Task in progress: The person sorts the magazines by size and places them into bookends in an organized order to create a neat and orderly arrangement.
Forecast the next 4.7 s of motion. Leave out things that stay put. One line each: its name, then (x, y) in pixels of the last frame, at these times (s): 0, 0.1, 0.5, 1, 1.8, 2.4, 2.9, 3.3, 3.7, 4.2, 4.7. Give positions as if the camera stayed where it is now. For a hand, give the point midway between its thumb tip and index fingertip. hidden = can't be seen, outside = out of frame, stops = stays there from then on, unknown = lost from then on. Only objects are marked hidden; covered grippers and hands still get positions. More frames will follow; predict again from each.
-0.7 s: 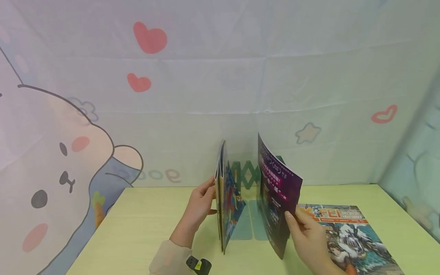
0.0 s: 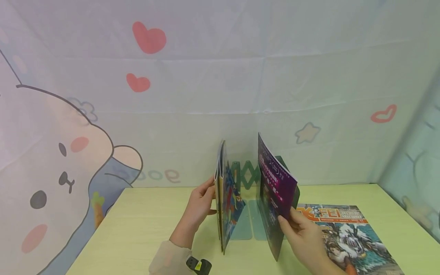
right hand: (274, 204) (274, 205) (271, 205) (276, 203) (282, 211) (289, 219) (294, 228) (297, 235) (302, 244) (306, 252) (306, 257)

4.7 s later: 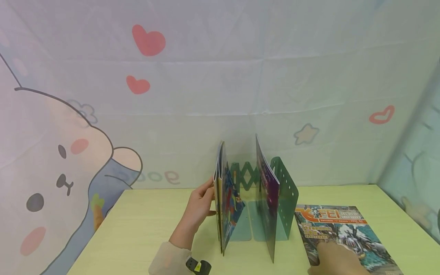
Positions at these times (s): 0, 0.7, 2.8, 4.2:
purple-backed magazine with illustrated front: (346, 239) (346, 239) hidden (309, 219)

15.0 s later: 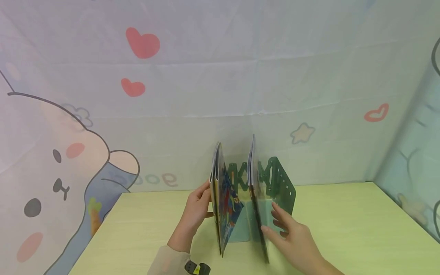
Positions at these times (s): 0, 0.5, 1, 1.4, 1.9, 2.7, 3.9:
purple-backed magazine: (254, 199) hidden hidden hidden hidden (272, 200) (292, 198)
right hand: (263, 209) (257, 210) (246, 211) (240, 210) (246, 210) (269, 215) (290, 218)

